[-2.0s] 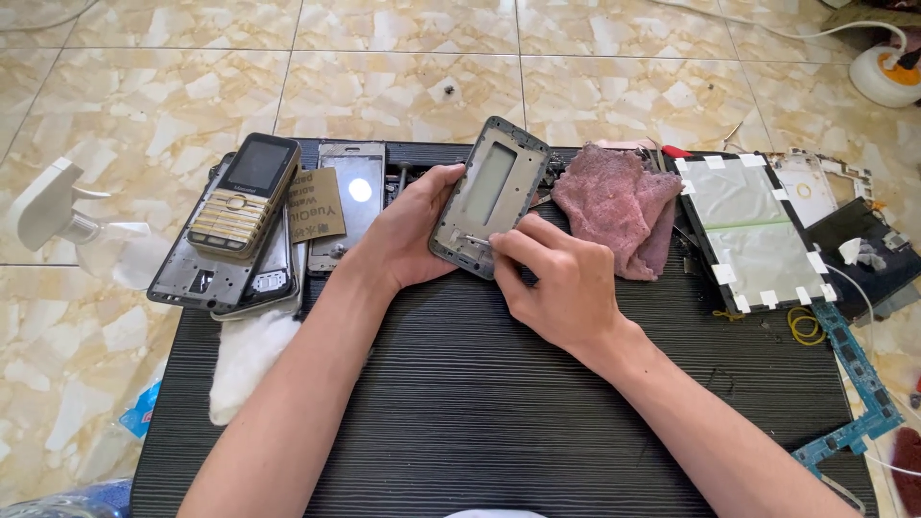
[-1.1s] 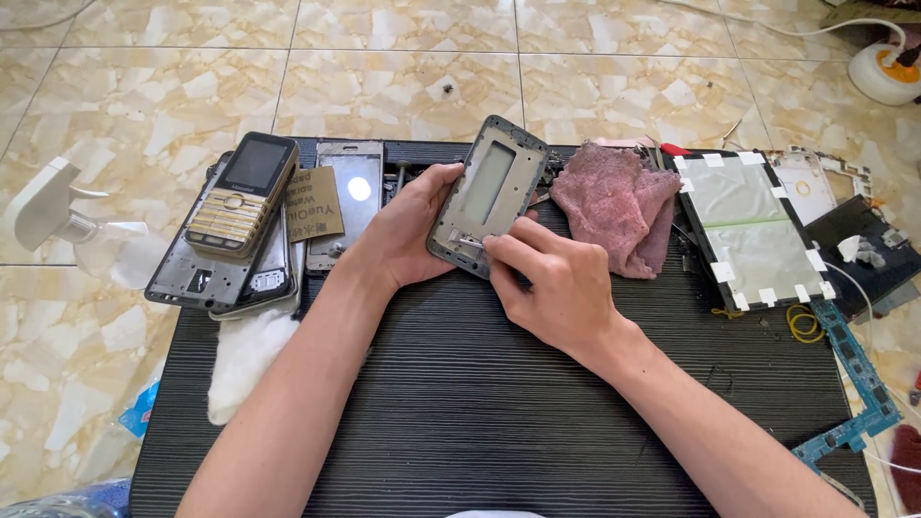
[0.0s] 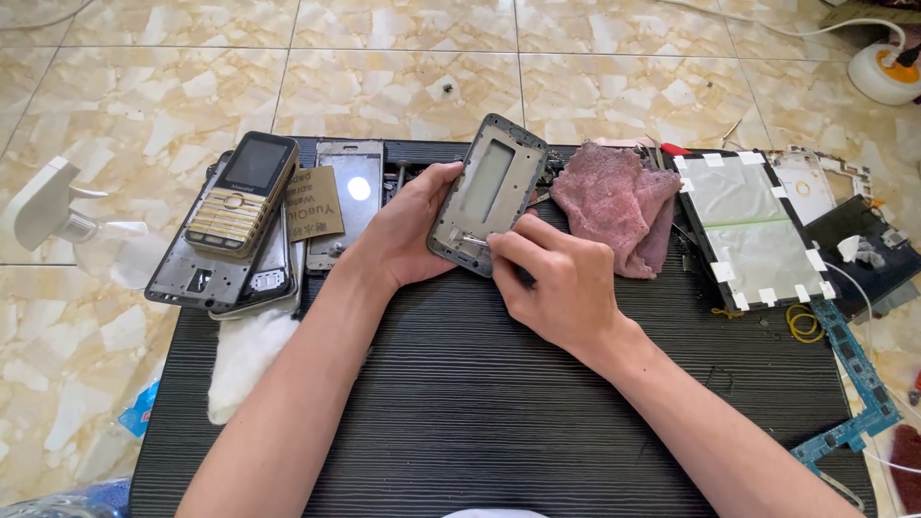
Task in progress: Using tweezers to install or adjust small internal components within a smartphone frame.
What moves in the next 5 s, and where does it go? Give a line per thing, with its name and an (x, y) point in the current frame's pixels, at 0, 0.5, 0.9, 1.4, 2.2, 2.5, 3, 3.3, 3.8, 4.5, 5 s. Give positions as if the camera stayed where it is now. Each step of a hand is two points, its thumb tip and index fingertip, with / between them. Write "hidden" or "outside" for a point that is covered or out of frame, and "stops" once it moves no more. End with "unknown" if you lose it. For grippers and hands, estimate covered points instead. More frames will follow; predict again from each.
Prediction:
gray smartphone frame: (488, 194) (487, 196) (487, 197) (486, 195) (494, 205) (494, 207) (457, 200) (467, 185) (471, 184) (475, 188) (475, 191)
metal tweezers: (486, 242) (486, 243) (491, 237) (507, 224) (359, 235) (359, 237) (480, 232) (498, 239) (491, 241) stops
small gray wad: (337, 250) (337, 250) (337, 250) (337, 250) (337, 250) (335, 247) (443, 223) (464, 232) (459, 234) (460, 236) (461, 241)
left hand: (468, 164)/(492, 175) (470, 165)/(492, 177) (464, 165)/(490, 176) (458, 163)/(489, 169) (417, 207)/(458, 209) (412, 207)/(455, 206) (418, 170)/(465, 166) (427, 158)/(484, 152) (432, 160)/(492, 153) (434, 160)/(496, 158) (442, 166)/(496, 161)
right hand: (497, 244)/(490, 259) (497, 248)/(490, 261) (499, 241)/(494, 252) (511, 228)/(508, 225) (377, 234)/(375, 236) (374, 236)/(378, 242) (497, 235)/(483, 233) (512, 246)/(501, 244) (505, 243)/(492, 248) (505, 241)/(488, 245) (507, 246)/(493, 252)

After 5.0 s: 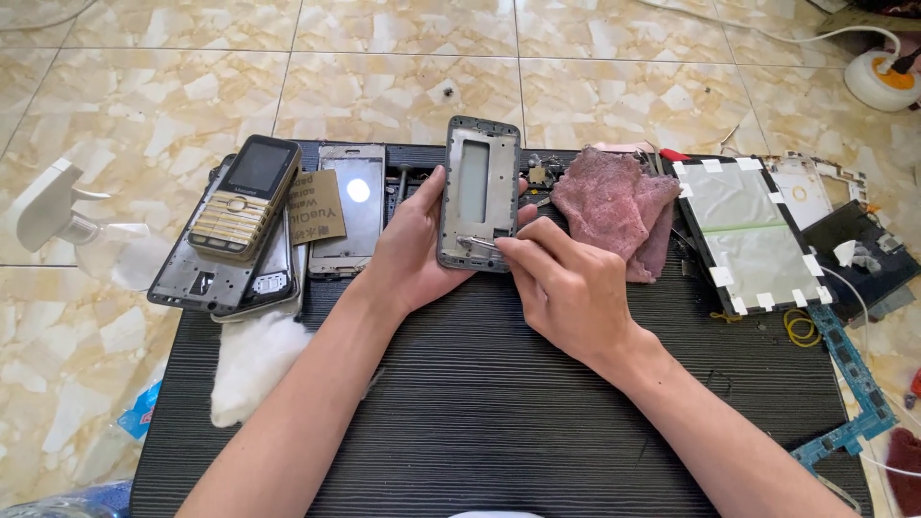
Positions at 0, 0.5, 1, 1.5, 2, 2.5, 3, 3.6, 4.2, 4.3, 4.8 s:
metal tweezers: (494, 246) (488, 250) (533, 220) (540, 219) (531, 222) (501, 240) (500, 252) stops
small gray wad: (466, 242) (463, 246) (505, 208) (508, 207) (499, 209) (498, 210) (504, 219) stops
left hand: (447, 168)/(500, 163) (444, 165)/(503, 162) (452, 161)/(500, 165) (461, 155)/(504, 163) (499, 200)/(499, 167) (499, 203)/(499, 169) (505, 215)/(507, 175) stops
right hand: (511, 247)/(497, 252) (509, 251)/(493, 257) (542, 225)/(533, 219) (544, 226)/(536, 211) (536, 229)/(529, 215) (518, 238)/(501, 244) (516, 247)/(505, 258) (516, 243)/(505, 258) (520, 241)/(508, 251) (515, 246)/(502, 260) (514, 245)/(503, 260)

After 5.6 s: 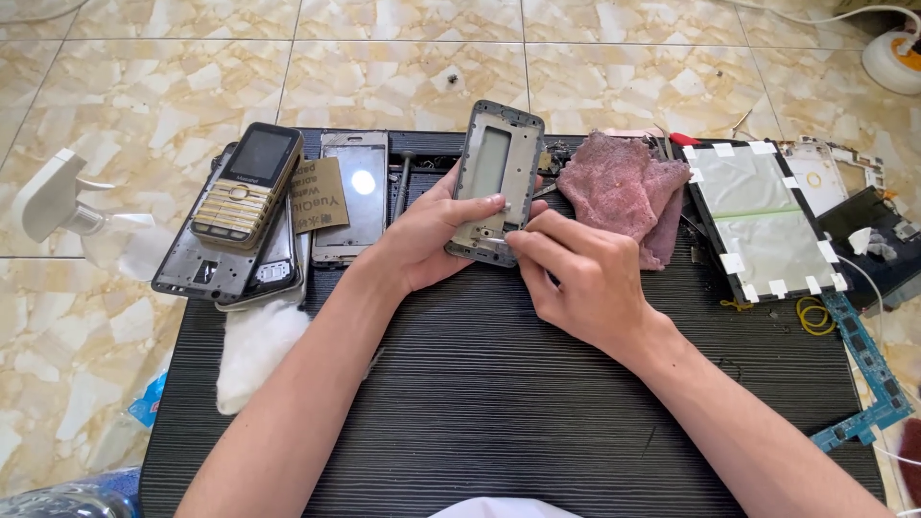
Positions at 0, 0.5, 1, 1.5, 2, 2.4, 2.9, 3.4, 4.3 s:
metal tweezers: (504, 240) (504, 239) (505, 236) (502, 237) (503, 226) (504, 224) (537, 222) stops
left hand: (505, 201)/(506, 161) (503, 201)/(504, 161) (503, 200)/(504, 160) (503, 201)/(504, 161) (511, 193)/(493, 138) (510, 194)/(499, 135) stops
right hand: (520, 234)/(507, 250) (519, 235)/(506, 250) (521, 231)/(508, 247) (516, 231)/(506, 247) (525, 227)/(516, 236) (514, 223)/(504, 221) (518, 220)/(502, 228) stops

